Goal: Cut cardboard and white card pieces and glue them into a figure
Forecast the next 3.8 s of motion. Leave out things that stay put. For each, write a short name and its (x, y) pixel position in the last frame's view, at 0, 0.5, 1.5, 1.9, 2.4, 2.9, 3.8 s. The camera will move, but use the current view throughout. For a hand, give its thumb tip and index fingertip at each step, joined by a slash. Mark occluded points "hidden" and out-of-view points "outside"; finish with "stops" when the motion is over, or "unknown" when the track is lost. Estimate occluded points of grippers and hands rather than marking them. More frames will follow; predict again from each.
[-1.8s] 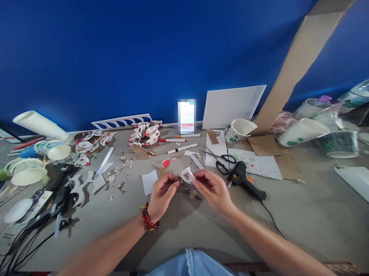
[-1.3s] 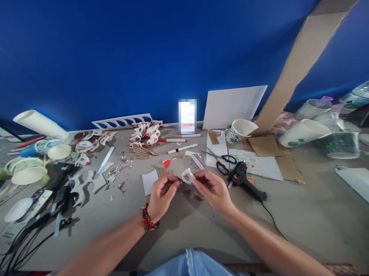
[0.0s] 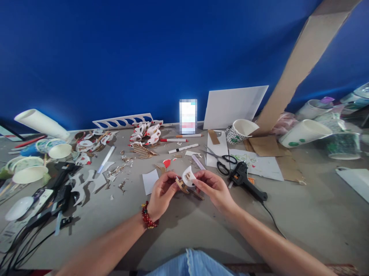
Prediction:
left hand: (180, 182)/(179, 180) (183, 185)/(181, 186) (183, 185)/(182, 184) (183, 185)/(182, 183) (183, 194)/(185, 184) (178, 185)/(180, 182) (176, 180)/(176, 184)
right hand: (195, 180)/(194, 180) (194, 181)/(194, 180) (196, 181)/(196, 183) (196, 184)/(194, 186) (194, 183)/(193, 184) (194, 190)/(190, 190) (192, 181)/(192, 185)

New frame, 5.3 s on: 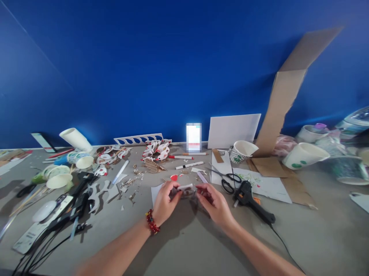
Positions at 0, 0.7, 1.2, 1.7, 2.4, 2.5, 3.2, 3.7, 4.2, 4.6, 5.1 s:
white card and cardboard figure: (185, 188) (170, 157) (169, 157) (166, 158) (166, 158) (166, 158) (166, 158) (166, 158) (166, 158) (171, 164) (194, 187)
corrugated cardboard scrap: (151, 166) hidden hidden hidden hidden hidden hidden (145, 180) (142, 183) (140, 185) (137, 188)
left hand: (181, 190)/(181, 188) (167, 160)/(168, 157) (164, 163)/(167, 162) (164, 161)/(166, 162) (161, 160)/(163, 160) (161, 161)/(164, 161) (153, 166)/(160, 159) (139, 175)/(145, 175) (161, 164)/(164, 160) (166, 165)/(168, 164) (189, 185)/(192, 185)
right hand: (197, 193)/(196, 189) (196, 194)/(195, 194) (196, 194)/(194, 194) (196, 194)/(193, 195) (196, 194)/(194, 194) (196, 194)/(194, 195) (196, 194)/(194, 195) (196, 194)/(194, 195) (196, 194)/(194, 196) (196, 194)/(194, 196) (203, 198)/(199, 195)

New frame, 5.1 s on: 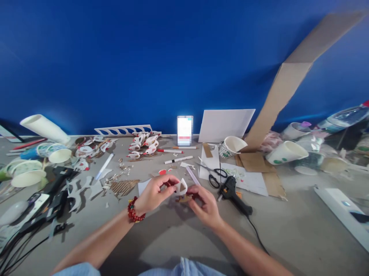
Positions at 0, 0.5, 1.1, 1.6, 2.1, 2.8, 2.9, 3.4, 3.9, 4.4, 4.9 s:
white card and cardboard figure: (181, 189) (181, 192) (180, 192) (180, 190) (149, 157) stops
left hand: (176, 186)/(179, 185) (178, 189)/(180, 188) (176, 189)/(180, 189) (175, 187)/(179, 185) (146, 157)/(149, 156) (146, 159)/(150, 155) (146, 159)/(150, 154) (145, 158)/(149, 153) (161, 186)/(166, 185) (161, 188)/(165, 182) (166, 193)/(174, 186)

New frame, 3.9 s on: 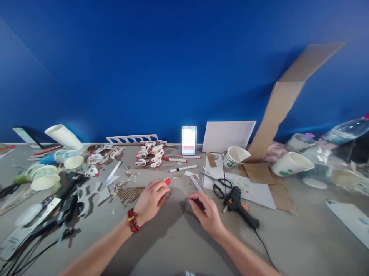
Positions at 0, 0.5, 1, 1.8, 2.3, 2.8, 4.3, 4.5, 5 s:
left hand: (166, 194)/(171, 193) (166, 196)/(170, 190) (171, 201)/(179, 194) (187, 230)/(193, 205) (189, 248)/(197, 207) (189, 243)/(196, 204) (191, 228)/(195, 197) (191, 228)/(195, 198) (191, 221)/(195, 202)
right hand: (192, 201)/(188, 201) (192, 200)/(189, 201) (191, 201)/(187, 202) (208, 189)/(206, 185) (206, 190)/(204, 185) (204, 191)/(202, 186) (196, 197)/(192, 196) (195, 199)/(191, 198) (195, 200)/(190, 199)

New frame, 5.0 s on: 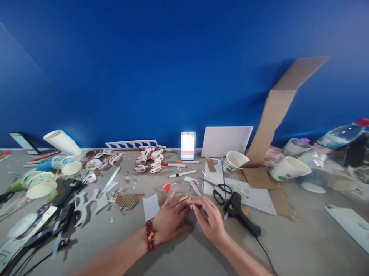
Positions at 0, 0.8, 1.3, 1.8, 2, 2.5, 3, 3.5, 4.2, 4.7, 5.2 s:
small brown cardboard strip: (163, 198) (163, 198) (163, 198) (163, 198) (163, 198) (163, 198) (163, 198) (163, 198) (163, 198) (161, 193) (160, 189)
left hand: (192, 230)/(195, 210) (182, 212)/(186, 200) (182, 211)/(187, 205) (175, 206)/(187, 198) (175, 203)/(184, 192) (176, 205)/(176, 204) (175, 202)/(178, 205) (173, 199)/(177, 199) (155, 199)/(155, 197) (163, 199)/(162, 200) (155, 192)/(157, 195)
right hand: (195, 208)/(190, 206) (195, 208)/(190, 207) (195, 207)/(190, 206) (201, 200)/(198, 199) (212, 192)/(210, 188) (193, 207)/(190, 207) (189, 201)/(187, 204) (188, 198)/(186, 201) (180, 214)/(172, 201) (177, 225)/(171, 204) (185, 274)/(167, 236)

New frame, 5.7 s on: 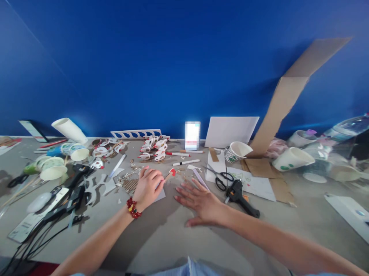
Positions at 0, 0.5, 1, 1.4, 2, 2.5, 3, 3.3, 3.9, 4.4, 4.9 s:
small white card square: (160, 195) (160, 195) (160, 195) (156, 190) (177, 205) (176, 213) (178, 204) (174, 198) (156, 178) (161, 180) (166, 183)
small brown cardboard strip: (167, 177) (170, 179) (173, 181) stops
left hand: (162, 180)/(164, 182) (167, 181)/(169, 184) (167, 182)/(169, 184) (161, 195)/(158, 180) (172, 213)/(182, 191) (176, 196)/(172, 204) (177, 195)/(173, 200) (170, 189)/(169, 195) (147, 179)/(153, 171) (160, 187)/(163, 175) (165, 193)/(171, 182)
right hand: (187, 222)/(175, 193) (189, 203)/(182, 190) (252, 169)/(249, 169) (221, 187)/(215, 185) (186, 205)/(182, 196) (185, 204)/(187, 214) (186, 196)/(190, 209) (189, 194)/(190, 206) (187, 208)/(188, 214) (196, 196)/(194, 199) (212, 172)/(210, 172)

